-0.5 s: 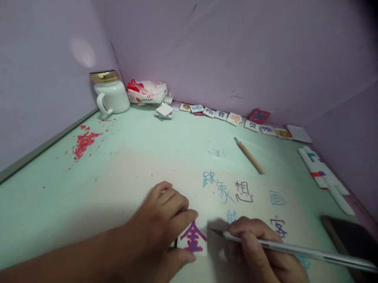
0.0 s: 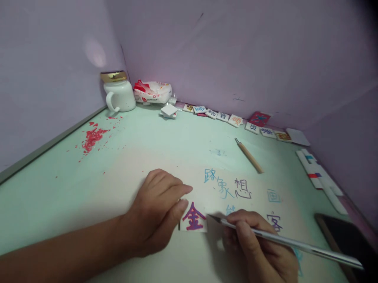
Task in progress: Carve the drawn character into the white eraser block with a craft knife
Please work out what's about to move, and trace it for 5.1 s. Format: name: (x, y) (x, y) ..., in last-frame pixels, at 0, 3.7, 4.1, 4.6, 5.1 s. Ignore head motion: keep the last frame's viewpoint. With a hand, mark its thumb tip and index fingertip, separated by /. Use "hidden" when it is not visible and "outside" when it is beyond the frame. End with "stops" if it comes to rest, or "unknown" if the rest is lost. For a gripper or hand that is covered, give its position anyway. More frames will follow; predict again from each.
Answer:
white eraser block with purple character: (193, 217) (191, 233) stops
silver craft knife: (283, 241) (212, 245) (209, 242) stops
left hand: (182, 204)/(193, 198) (184, 243)/(203, 229) (186, 242)/(201, 229) stops
right hand: (238, 218)/(227, 225) (221, 244)/(221, 252) (217, 242)/(217, 248) (215, 240)/(223, 256) (215, 242)/(221, 253)

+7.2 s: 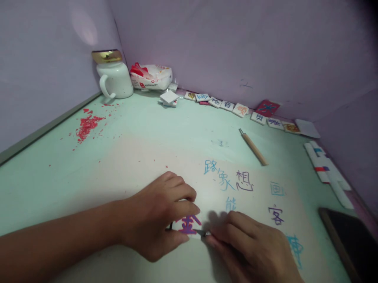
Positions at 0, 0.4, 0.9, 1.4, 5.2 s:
white eraser block with purple character: (187, 224) (188, 226) (189, 222) (192, 219) (195, 217)
silver craft knife: (206, 233) (207, 233) (208, 232) (216, 219) hidden
left hand: (187, 232)/(197, 221) (187, 234)/(198, 222) (186, 235)/(198, 217) (199, 256)/(195, 211) (189, 227)/(198, 205)
right hand: (213, 232)/(215, 243) (215, 233)/(215, 242) (214, 234)/(213, 237) (222, 222)/(220, 222) unknown

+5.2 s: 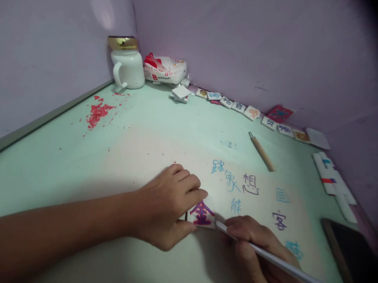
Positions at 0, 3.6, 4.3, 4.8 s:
silver craft knife: hidden hidden (293, 217) (282, 227)
left hand: (195, 222)/(205, 202) (192, 220)/(205, 205) (187, 216)/(211, 204) (190, 213)/(214, 206)

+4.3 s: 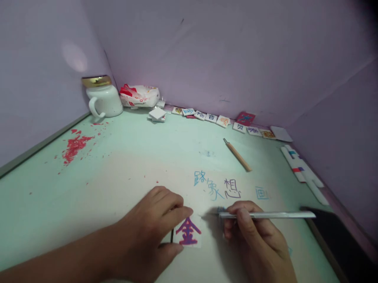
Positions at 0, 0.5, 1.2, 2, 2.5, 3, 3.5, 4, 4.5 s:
silver craft knife: (265, 215) (256, 228) (255, 239) (256, 239) (263, 244) (260, 244) (258, 243) (254, 236) (249, 231)
left hand: (173, 240)/(193, 220) (175, 235)/(195, 221) (176, 237)/(192, 224) (175, 237)/(191, 227) (175, 238)/(192, 226) (176, 239)/(191, 228) (177, 239)/(191, 228) (177, 242)/(190, 231) (175, 241)/(191, 232)
right hand: (238, 209)/(227, 215) (224, 223)/(219, 239) (217, 231)/(214, 246) (216, 229)/(212, 240) (219, 232)/(214, 244) (218, 232)/(212, 243) (217, 233)/(212, 245) (217, 227)/(212, 241) (217, 224)/(214, 242)

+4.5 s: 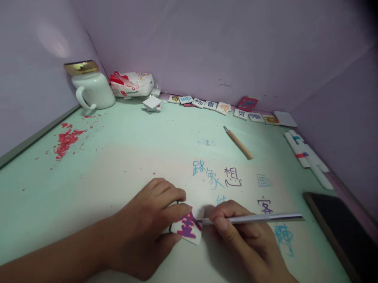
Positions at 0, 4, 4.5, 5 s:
silver craft knife: (249, 219) hidden hidden (259, 236)
left hand: (173, 231)/(189, 222) (176, 227)/(185, 214) stops

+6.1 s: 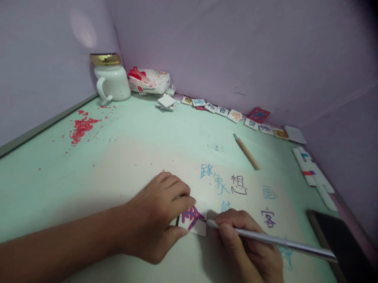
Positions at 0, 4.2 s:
left hand: (182, 226)/(194, 214) (172, 211)/(202, 195)

